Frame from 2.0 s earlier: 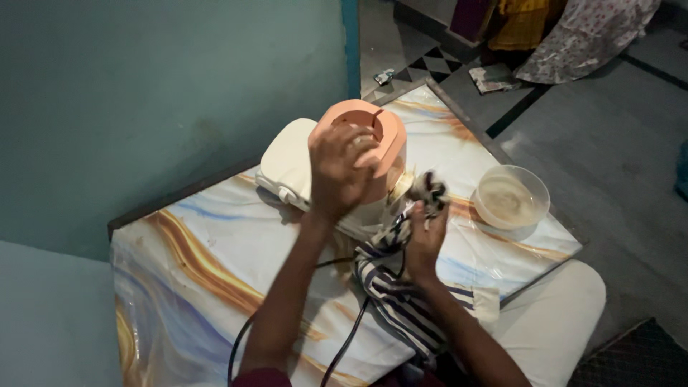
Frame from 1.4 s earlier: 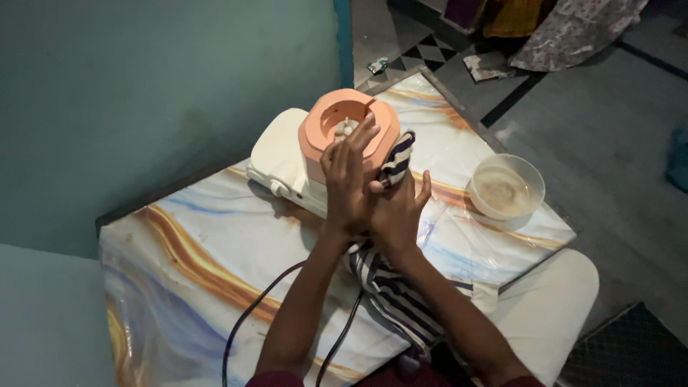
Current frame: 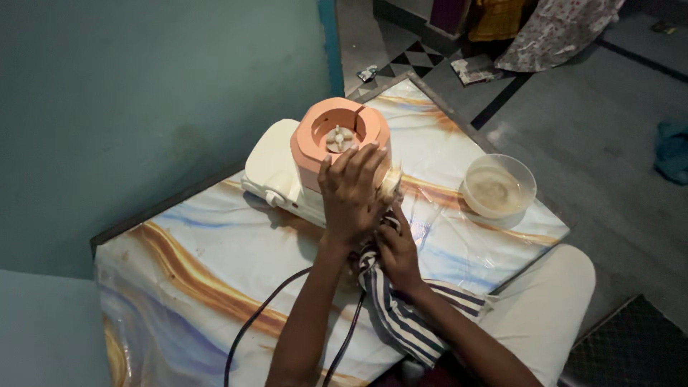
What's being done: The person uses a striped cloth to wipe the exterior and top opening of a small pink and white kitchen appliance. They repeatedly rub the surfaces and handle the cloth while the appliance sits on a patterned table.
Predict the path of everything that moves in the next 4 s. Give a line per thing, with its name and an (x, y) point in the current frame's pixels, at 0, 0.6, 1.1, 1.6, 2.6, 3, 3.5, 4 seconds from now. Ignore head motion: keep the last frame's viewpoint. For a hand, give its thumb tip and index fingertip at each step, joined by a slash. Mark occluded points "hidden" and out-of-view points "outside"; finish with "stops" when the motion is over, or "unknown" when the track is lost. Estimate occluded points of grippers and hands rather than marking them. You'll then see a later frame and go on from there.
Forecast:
pink and white mixer base: (325, 164) (321, 167) (324, 167) (345, 173) (332, 179) stops
striped cloth: (393, 298) (392, 283) (397, 284) (391, 292) (420, 277) (432, 289) (422, 276) (424, 266)
black power cord: (286, 282) (286, 282) (286, 282) (271, 294) (278, 284) stops
left hand: (394, 192)/(380, 151) (388, 181)/(377, 148) (381, 180)/(359, 150) (370, 196)/(339, 150) (360, 200)/(335, 161) (364, 191)/(351, 162) (362, 192)/(354, 165) (360, 195)/(353, 168)
right hand: (380, 238)/(376, 223) (406, 178)/(403, 159) (403, 178)/(396, 173) (398, 213)/(401, 196) (379, 211)/(388, 174) (389, 254)/(382, 238) (400, 204)/(395, 175) (377, 136)/(371, 120)

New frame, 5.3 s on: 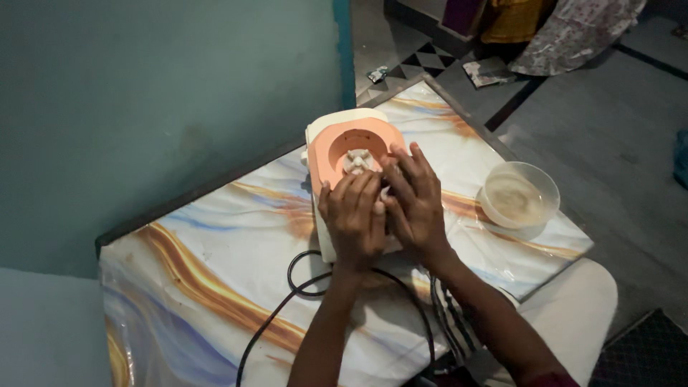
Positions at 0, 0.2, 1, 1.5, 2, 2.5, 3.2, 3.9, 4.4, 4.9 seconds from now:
striped cloth: (449, 312) (450, 285) (447, 292) (443, 271) (462, 267) (441, 275) (467, 283) (440, 289) (468, 299) (447, 292)
black power cord: (296, 290) (296, 290) (296, 290) (296, 290) (296, 290) (296, 290) (296, 290) (296, 290) (296, 290) (316, 285)
left hand: (380, 200)/(376, 174) (380, 202)/(380, 175) (385, 201)/(380, 171) (384, 203)/(379, 172) (387, 199)/(379, 170) (387, 203)/(380, 172) (390, 199)/(381, 170) (394, 192)/(383, 167) (404, 171)/(375, 167) (364, 172)/(353, 184)
right hand: (389, 196)/(388, 161) (382, 144)/(374, 125) (412, 190)/(409, 167) (406, 138)/(393, 119) (408, 219)/(416, 190) (394, 148)/(395, 129) (411, 238)/(416, 218) (405, 179)/(402, 162) (411, 238)/(415, 216) (446, 221)/(449, 202)

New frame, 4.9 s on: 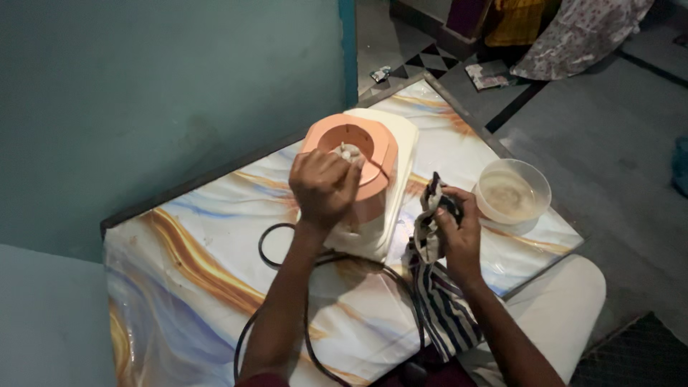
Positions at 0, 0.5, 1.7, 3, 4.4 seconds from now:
pink and white mixer base: (356, 181) (354, 186) (357, 180) (356, 176) (345, 190)
striped cloth: (437, 279) (429, 286) (443, 273) (432, 280) (422, 296)
black power cord: (311, 269) (312, 272) (282, 279) stops
left hand: (360, 160)/(349, 171) (361, 168)/(353, 157) (378, 179)/(370, 156) (381, 176)/(370, 157) (340, 186)/(341, 170)
right hand: (439, 211)/(443, 193) (375, 189)/(372, 168) (371, 195)/(393, 157) (408, 186)/(405, 168) (386, 204)/(388, 172)

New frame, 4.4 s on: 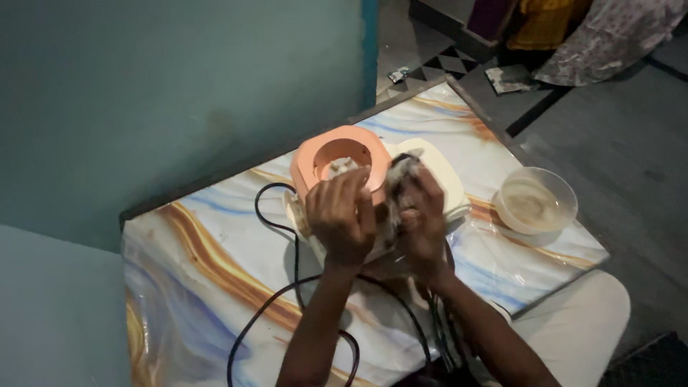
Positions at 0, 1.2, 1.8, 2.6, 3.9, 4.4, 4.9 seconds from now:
striped cloth: (442, 301) (427, 276) (448, 282) (433, 287) (449, 283) (453, 272) (453, 282)
left hand: (363, 187)/(364, 170) (374, 186)/(366, 171) (372, 183)/(367, 174) (371, 174)/(366, 169) (394, 168)/(387, 156) stops
right hand: (408, 207)/(410, 174) (387, 154)/(372, 139) (404, 211)/(403, 188) (403, 187)/(393, 178) (403, 204)/(399, 177) (409, 137)/(410, 126) (408, 212)/(403, 185)

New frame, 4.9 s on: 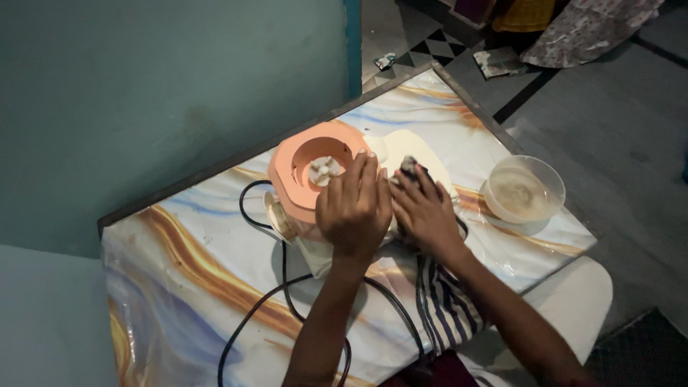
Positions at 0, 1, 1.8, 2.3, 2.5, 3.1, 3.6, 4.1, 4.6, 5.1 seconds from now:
striped cloth: (442, 282) (444, 276) (457, 306) (431, 277) (434, 277) (441, 272) (438, 270) (444, 281) (419, 303) (429, 262)
left hand: (379, 172)/(370, 157) (374, 167)/(367, 156) (375, 168)/(367, 155) (377, 175)/(369, 156) (378, 174)/(370, 158) (379, 170)/(370, 156) (372, 168)/(366, 157) (377, 178)/(367, 153) (339, 190)/(329, 159) (351, 188)/(345, 181)
right hand: (395, 211)/(390, 184) (434, 202)/(458, 178) (402, 250)/(410, 232) (391, 201)/(388, 172) (381, 196)/(374, 162) (384, 150)/(383, 132) (424, 174)/(443, 167) (453, 202)/(458, 190) (356, 203)/(352, 170) (336, 125)/(332, 120)

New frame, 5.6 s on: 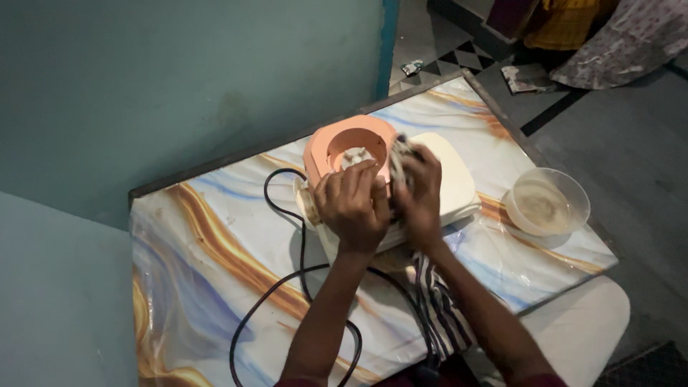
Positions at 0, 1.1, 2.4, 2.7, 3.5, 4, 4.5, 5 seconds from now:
striped cloth: (434, 285) (457, 285) (446, 276) (450, 279) (457, 274) (453, 281) (431, 283) (429, 281)
left hand: (379, 176)/(374, 166) (395, 175)/(375, 170) (405, 186)/(396, 167) (409, 184)/(397, 166) (410, 183)/(399, 166) (411, 191)/(397, 164) (356, 196)/(348, 168) (358, 195)/(347, 167)
right hand: (392, 186)/(399, 162) (395, 219)/(412, 189) (418, 198)/(413, 178) (398, 184)/(391, 156) (450, 164)/(452, 150) (463, 213)/(462, 195) (381, 159)/(372, 134) (394, 162)/(385, 134)

